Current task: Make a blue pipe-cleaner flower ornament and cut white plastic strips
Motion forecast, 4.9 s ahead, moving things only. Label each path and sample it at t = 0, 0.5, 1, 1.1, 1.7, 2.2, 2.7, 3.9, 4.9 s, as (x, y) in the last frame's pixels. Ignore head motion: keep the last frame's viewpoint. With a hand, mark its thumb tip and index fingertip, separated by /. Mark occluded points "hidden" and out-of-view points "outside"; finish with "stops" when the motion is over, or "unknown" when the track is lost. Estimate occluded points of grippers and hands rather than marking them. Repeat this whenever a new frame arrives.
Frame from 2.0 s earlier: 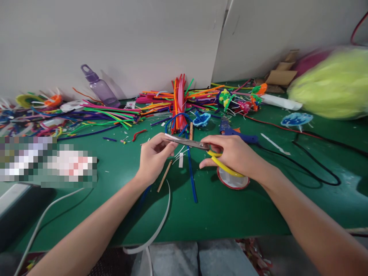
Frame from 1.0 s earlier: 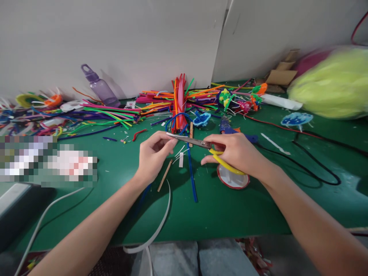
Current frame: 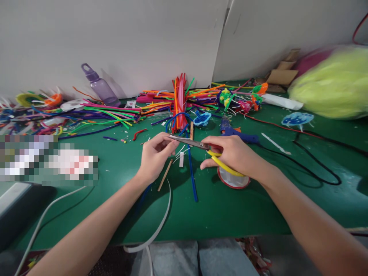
yellow-handled scissors: (209, 150) (210, 149) (210, 149) (210, 149) (209, 149) (209, 150) (210, 150) (223, 131) (221, 132)
short white plastic strip: (182, 159) (182, 159) (182, 159) (182, 159) (182, 159) (182, 159) (182, 159) (182, 159) (181, 151)
right hand: (197, 166)/(203, 150) (199, 164)/(204, 149) (198, 166)/(203, 150) (198, 165)/(203, 150) (198, 166)/(203, 149) (198, 166)/(203, 149) (198, 166)/(203, 149) (208, 142)/(214, 133) (206, 141)/(212, 135)

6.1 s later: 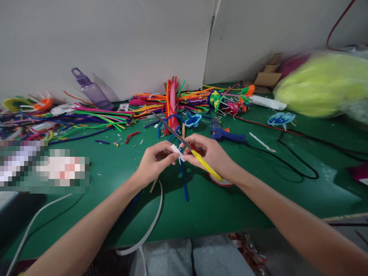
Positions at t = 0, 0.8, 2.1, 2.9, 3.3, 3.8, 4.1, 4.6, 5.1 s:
yellow-handled scissors: (193, 151) (202, 146) (198, 151) stops
short white plastic strip: (178, 152) (166, 142) stops
left hand: (182, 155)/(179, 159) (174, 148)/(172, 149) (168, 145)/(168, 146) (168, 143)/(167, 146) (165, 142)/(165, 147) (167, 143)/(167, 146) (167, 143)/(167, 147) (169, 145)/(169, 150) (165, 141)/(165, 146)
right hand: (182, 159)/(182, 148) (189, 163)/(192, 142) (189, 169)/(187, 148) (189, 168)/(190, 149) (190, 172)/(190, 146) (190, 171)/(190, 149) (190, 172)/(190, 148) (188, 169)/(189, 149) (188, 168)/(192, 149)

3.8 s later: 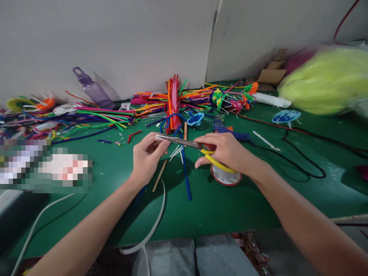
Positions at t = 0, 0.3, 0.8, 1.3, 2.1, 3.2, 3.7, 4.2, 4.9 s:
short white plastic strip: (166, 137) (166, 138) (167, 139) (167, 138) (166, 138) (181, 152) (172, 143) (165, 138) (165, 139)
left hand: (170, 141)/(170, 144) (170, 142)/(169, 145) (172, 143)/(171, 148) (167, 140)/(168, 144) (171, 143)/(170, 147) (187, 157)/(186, 158) (178, 147)/(176, 150) (168, 147)/(170, 143) (169, 145)/(170, 143)
right hand: (193, 170)/(193, 148) (193, 171)/(193, 147) (191, 168)/(192, 148) (191, 167)/(194, 148) (190, 169)/(193, 150) (189, 158)/(186, 147) (188, 158)/(194, 138) (192, 170)/(193, 146) (191, 168)/(192, 146)

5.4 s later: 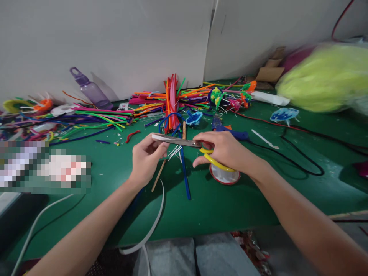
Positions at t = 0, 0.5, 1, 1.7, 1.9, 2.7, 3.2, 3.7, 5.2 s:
short white plastic strip: (163, 138) (163, 138) (165, 140) (166, 138) (166, 139) (165, 140) (166, 141) (170, 144) (164, 140)
left hand: (168, 143)/(167, 143) (168, 142)/(167, 144) (171, 145)/(171, 145) (169, 141)/(168, 144) (170, 142)/(169, 145) (172, 144)/(170, 146) (172, 145)/(171, 147) (175, 146)/(173, 149) (170, 144)/(169, 145)

